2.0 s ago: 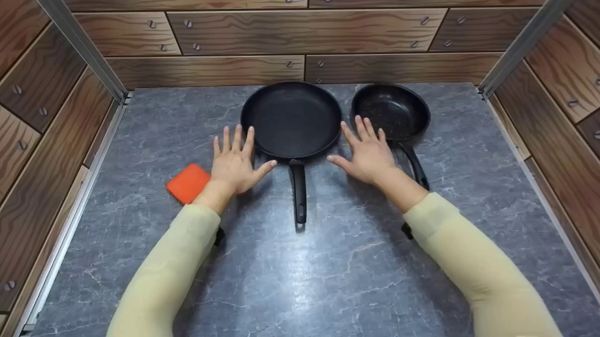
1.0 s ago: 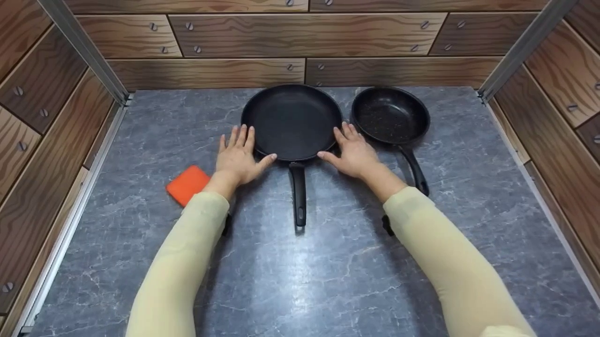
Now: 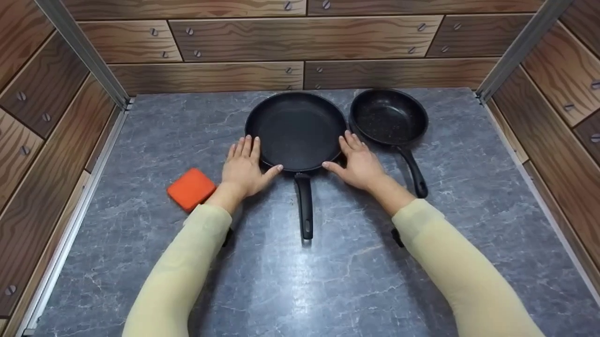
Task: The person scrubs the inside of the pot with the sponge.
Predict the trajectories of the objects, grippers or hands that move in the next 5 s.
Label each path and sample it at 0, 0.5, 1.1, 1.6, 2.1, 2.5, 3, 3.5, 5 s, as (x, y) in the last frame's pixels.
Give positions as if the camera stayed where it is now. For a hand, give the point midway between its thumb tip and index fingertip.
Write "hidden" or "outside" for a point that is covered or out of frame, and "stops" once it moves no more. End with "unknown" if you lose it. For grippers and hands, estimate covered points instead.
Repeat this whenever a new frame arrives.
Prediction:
large black frying pan: (296, 132) (301, 139) (305, 145) (305, 150) (306, 154) (307, 158) stops
right hand: (341, 155) (347, 164) (350, 170) (353, 175) (354, 180) (355, 184) (356, 185) (348, 200) (327, 220)

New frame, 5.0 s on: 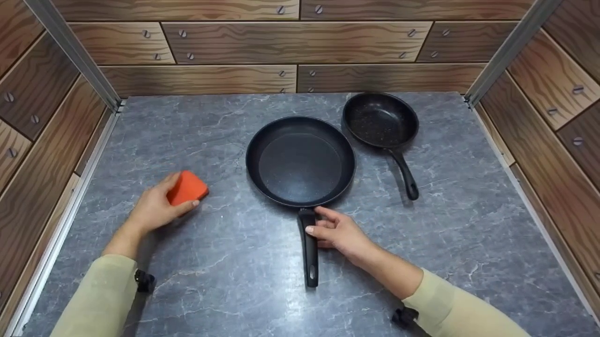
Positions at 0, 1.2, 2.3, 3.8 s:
orange sponge: (185, 191) (199, 183) (268, 173) (291, 193)
left hand: (201, 189) (215, 188) (281, 181) (304, 201)

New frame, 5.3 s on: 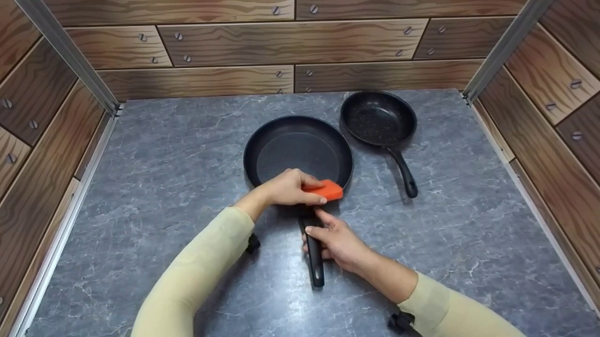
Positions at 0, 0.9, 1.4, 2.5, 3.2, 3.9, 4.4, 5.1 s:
orange sponge: (322, 191) (337, 176) (336, 177) (337, 166) (335, 161) (332, 156) (330, 150) (328, 147)
left hand: (334, 197) (349, 181) (346, 183) (349, 176) (346, 173) (343, 169) (338, 162) (336, 157)

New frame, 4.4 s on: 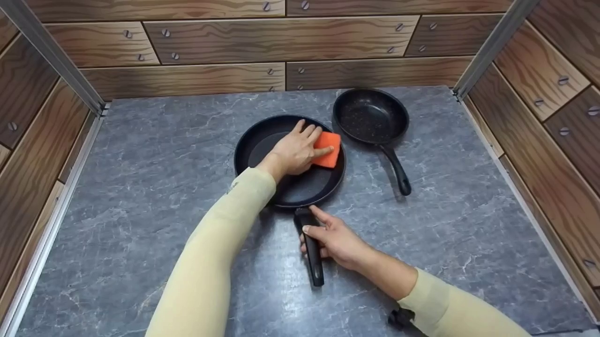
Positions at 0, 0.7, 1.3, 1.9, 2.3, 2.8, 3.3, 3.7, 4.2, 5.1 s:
orange sponge: (323, 149) (321, 146) (309, 136) (301, 131) (297, 131) (284, 128) (275, 129) (267, 130) (260, 133) (255, 137)
left hand: (332, 160) (329, 156) (319, 146) (312, 142) (308, 142) (296, 138) (287, 137) (279, 139) (272, 142) (267, 150)

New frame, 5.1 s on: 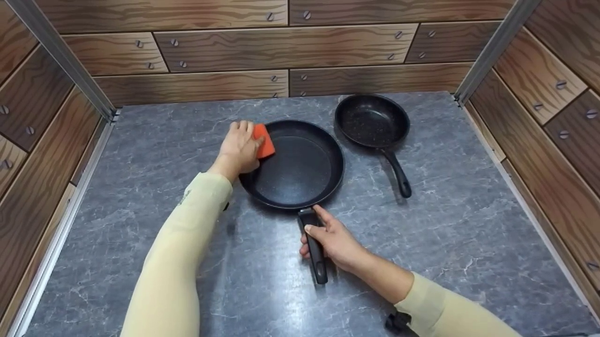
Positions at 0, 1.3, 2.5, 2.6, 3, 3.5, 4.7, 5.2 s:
orange sponge: (259, 141) (253, 152) (253, 162) (253, 163) (254, 170) (254, 175) (267, 188) (276, 191)
left hand: (270, 154) (266, 164) (267, 174) (267, 175) (269, 179) (270, 183) (283, 197) (290, 199)

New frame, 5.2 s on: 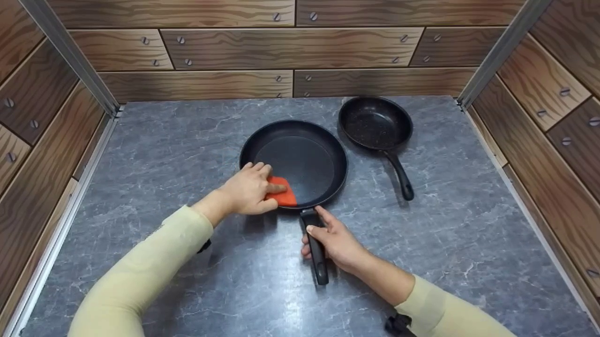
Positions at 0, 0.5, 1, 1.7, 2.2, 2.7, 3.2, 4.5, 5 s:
orange sponge: (278, 191) (289, 193) (298, 191) (309, 186) (314, 182) (317, 177) (321, 171) (313, 151) (305, 148)
left hand: (292, 199) (301, 200) (310, 199) (321, 195) (326, 192) (329, 188) (332, 182) (325, 163) (318, 159)

